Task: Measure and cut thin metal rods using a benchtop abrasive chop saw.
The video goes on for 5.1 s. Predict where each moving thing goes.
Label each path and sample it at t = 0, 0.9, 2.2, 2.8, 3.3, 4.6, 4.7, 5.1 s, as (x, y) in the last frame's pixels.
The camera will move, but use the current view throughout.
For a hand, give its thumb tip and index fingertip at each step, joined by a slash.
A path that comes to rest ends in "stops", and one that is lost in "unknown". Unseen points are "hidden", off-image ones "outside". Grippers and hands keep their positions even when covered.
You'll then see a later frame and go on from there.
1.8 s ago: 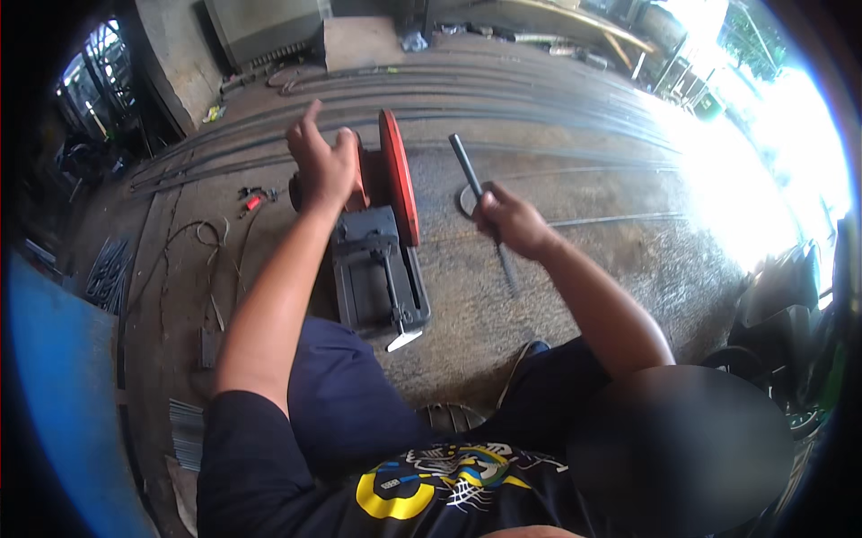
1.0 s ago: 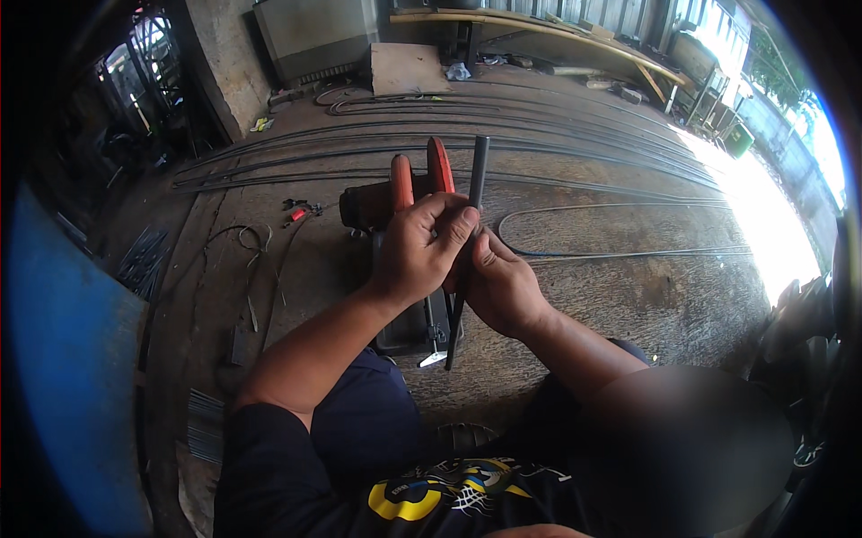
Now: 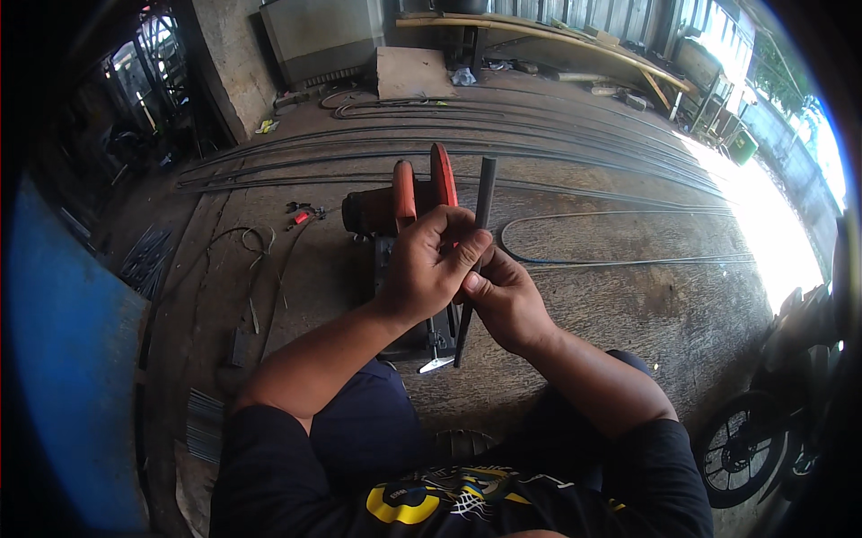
short grey metal rod: (475, 258) (456, 239) (477, 229) (472, 237) (560, 198) (440, 249) (438, 251) (432, 257)
left hand: (482, 241)/(477, 228) (445, 193)/(449, 196) (295, 241)/(357, 165) (297, 241)/(355, 165) (285, 238)/(329, 183) (427, 204)/(429, 190) (421, 202)/(427, 188) (406, 200)/(422, 189)
right hand: (464, 273)/(463, 270) (452, 273)/(449, 272) (499, 235)/(497, 227) (492, 245)/(490, 236) (590, 171)/(581, 168) (447, 309)/(444, 301) (447, 313)/(445, 305) (443, 311)/(438, 310)

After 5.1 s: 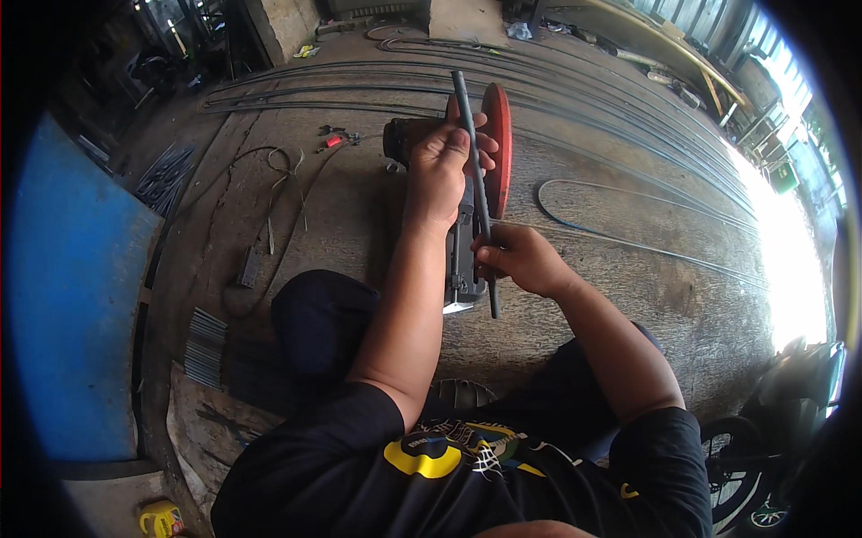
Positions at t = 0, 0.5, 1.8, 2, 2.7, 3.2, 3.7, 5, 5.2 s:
short grey metal rod: (481, 194) (509, 216) (535, 223) (527, 232) (509, 276) (499, 281) stops
left hand: (465, 128)/(483, 121) (495, 152)/(507, 147) (477, 104)/(459, 82) (465, 101)/(451, 104) (458, 105)/(450, 105) stops
right hand: (481, 253)/(474, 251) (513, 207)/(495, 202) (543, 220)/(525, 229) (533, 230)/(515, 238) (512, 260)/(504, 275) (500, 264)/(498, 283) (492, 263)/(486, 284) (501, 267)/(493, 276) (500, 267)/(494, 278)

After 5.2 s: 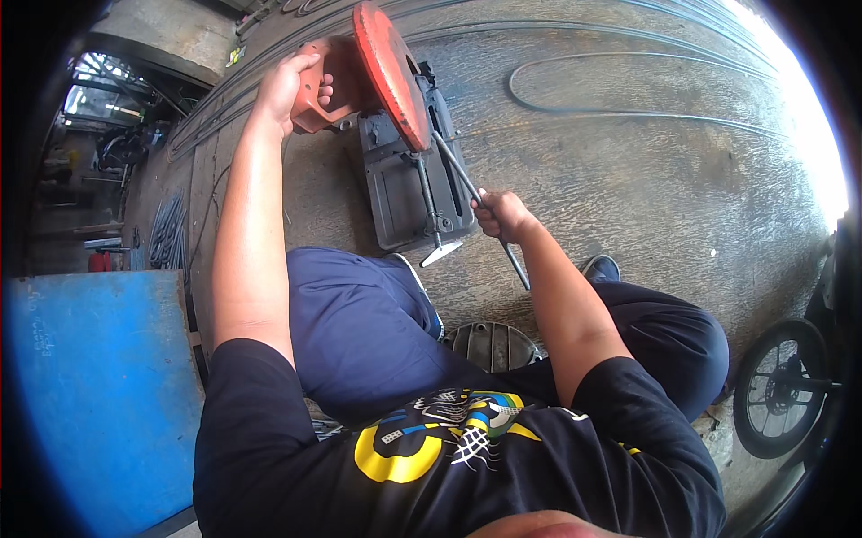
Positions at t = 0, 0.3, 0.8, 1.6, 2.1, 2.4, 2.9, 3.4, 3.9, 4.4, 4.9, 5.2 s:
short grey metal rod: (485, 208) (482, 211) (485, 194) (486, 196) (483, 192) (479, 194) (480, 191) (482, 188) (525, 119) (508, 116) (509, 112) (516, 102)
right hand: (480, 191)/(475, 206) (474, 191)/(468, 207) (475, 186)/(478, 196) (473, 194)/(485, 191) (472, 185)/(476, 190) (473, 184)/(470, 193) (469, 187)/(475, 191) (469, 189)/(477, 184) (495, 114)/(506, 118) (481, 113)/(487, 116) (479, 110)/(487, 115) (486, 98)/(496, 103)

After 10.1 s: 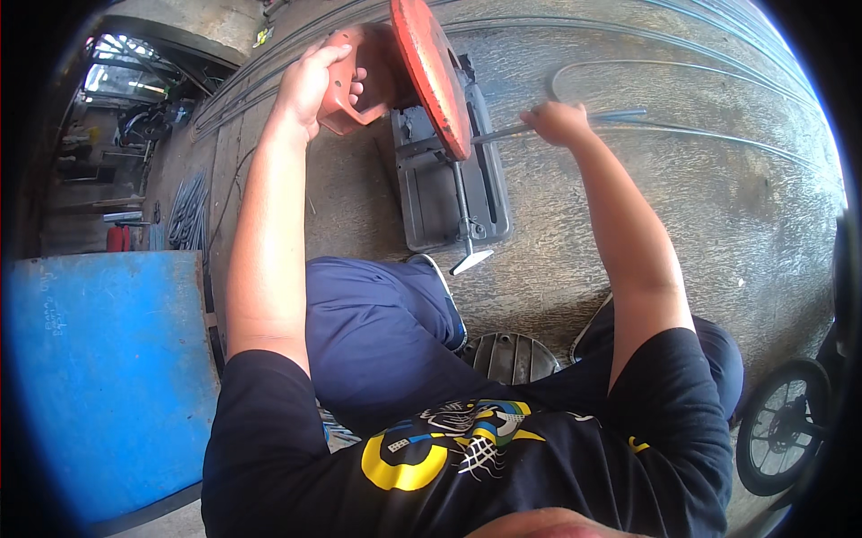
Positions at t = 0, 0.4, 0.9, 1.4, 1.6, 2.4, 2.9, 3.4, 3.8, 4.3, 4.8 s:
short grey metal rod: (558, 121) (559, 122) (578, 87) (450, 114) (426, 134) (384, 129) (477, 121) (473, 172) (460, 170) (454, 161) (464, 157)
left hand: (345, 48)/(350, 44) (346, 48)/(351, 44) (362, 40)/(367, 40) (344, 36)/(400, 6) (373, 51)/(415, 37) (237, 101)/(318, 48) (256, 158)/(310, 55) (275, 152)/(342, 54) (254, 168)/(308, 59) (219, 199)/(265, 69) (226, 196)/(262, 69)
right hand: (522, 117)/(536, 124) (525, 112)/(538, 123) (556, 77)/(562, 85) (437, 108)/(430, 120) (426, 129)/(424, 126) (403, 135)/(415, 128) (469, 133)/(474, 104) (476, 182)/(481, 117) (451, 195)/(460, 156) (456, 186)/(455, 150) (457, 161)/(465, 154)

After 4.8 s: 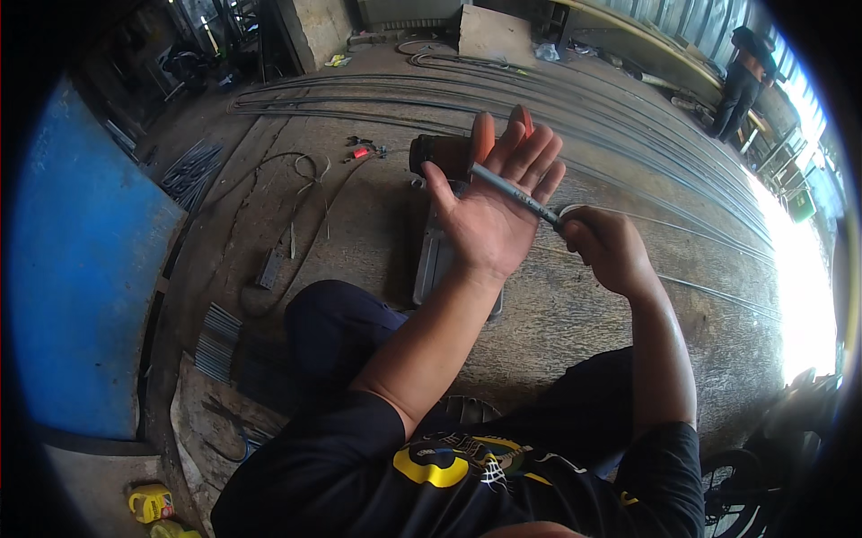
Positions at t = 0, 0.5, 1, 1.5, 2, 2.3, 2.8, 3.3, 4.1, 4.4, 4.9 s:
left hand: (418, 164)/(519, 121) (447, 155)/(516, 124) (508, 173)/(525, 131) (405, 159)/(489, 116) unknown
right hand: (568, 228)/(565, 228) (575, 217)/(565, 227) (581, 214)/(571, 222) (564, 227)/(566, 219) (557, 233)/(562, 216) (555, 237)/(561, 221) (556, 243)/(563, 220) (559, 236)/(554, 221) (556, 244)/(567, 224) stops

